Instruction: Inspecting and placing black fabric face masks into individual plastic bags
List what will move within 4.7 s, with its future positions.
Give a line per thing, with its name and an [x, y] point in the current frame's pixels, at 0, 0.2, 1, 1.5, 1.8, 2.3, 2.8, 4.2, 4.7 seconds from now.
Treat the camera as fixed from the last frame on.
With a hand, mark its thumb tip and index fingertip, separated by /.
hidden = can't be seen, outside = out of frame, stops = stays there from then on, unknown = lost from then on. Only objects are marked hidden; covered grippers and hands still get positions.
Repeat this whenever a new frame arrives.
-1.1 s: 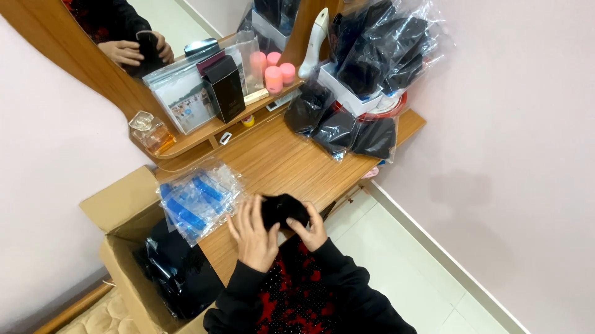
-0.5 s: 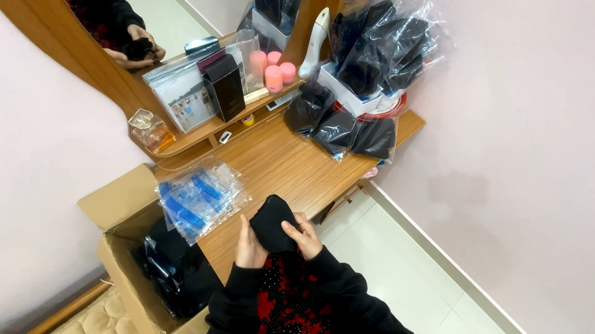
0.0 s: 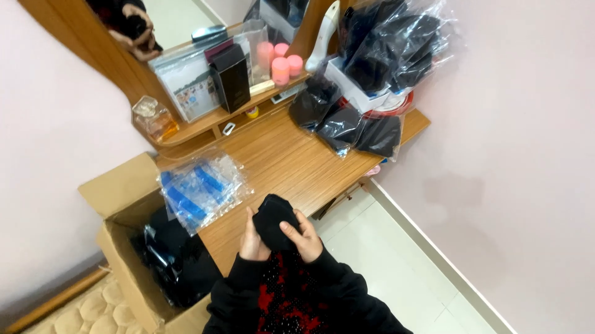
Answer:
black fabric face mask: [275, 222] [285, 218] [296, 212] [297, 214] [294, 217] [226, 223] [259, 211] [298, 210] [299, 210]
clear plastic bag with blue strip: hidden hidden hidden [205, 178] [198, 180] [197, 184] [187, 180] [252, 207] [263, 200]
left hand: [247, 204]/[274, 205] [260, 206]/[267, 202] [228, 192]/[216, 178] [199, 182]/[200, 181] [189, 181]/[190, 175] [192, 181]/[197, 170] [187, 201]/[191, 185] [272, 210]/[270, 211] [285, 214]/[283, 214]
right hand: [282, 222]/[281, 212] [290, 214]/[290, 204] [301, 207]/[302, 203] [303, 210]/[302, 203] [298, 212]/[299, 205] [223, 219]/[231, 193] [246, 211]/[250, 188] [298, 206]/[303, 193] [295, 203]/[298, 191]

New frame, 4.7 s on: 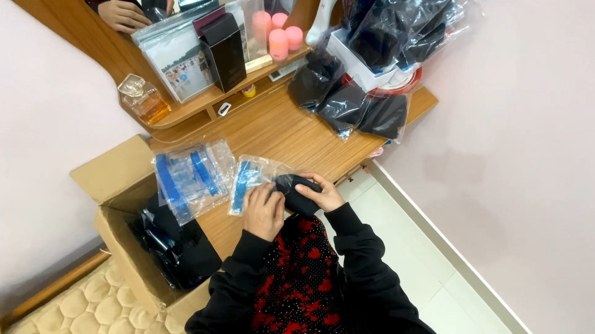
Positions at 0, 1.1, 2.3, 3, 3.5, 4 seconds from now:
black fabric face mask: [297, 194] [288, 194] [273, 202] [269, 212] [288, 194] [288, 188]
clear plastic bag with blue strip: [260, 184] [266, 180] [275, 194] [269, 206] [289, 191] [289, 186]
left hand: [283, 198]/[281, 198] [291, 200]/[285, 197] [285, 218]/[291, 203] [264, 221]/[267, 198] [273, 217]/[256, 174] [284, 202]/[275, 174]
right hand: [293, 187]/[297, 174] [295, 181]/[292, 181] [292, 178]/[288, 188] [256, 229]/[263, 208] [284, 209]/[294, 183] [276, 203]/[286, 171]

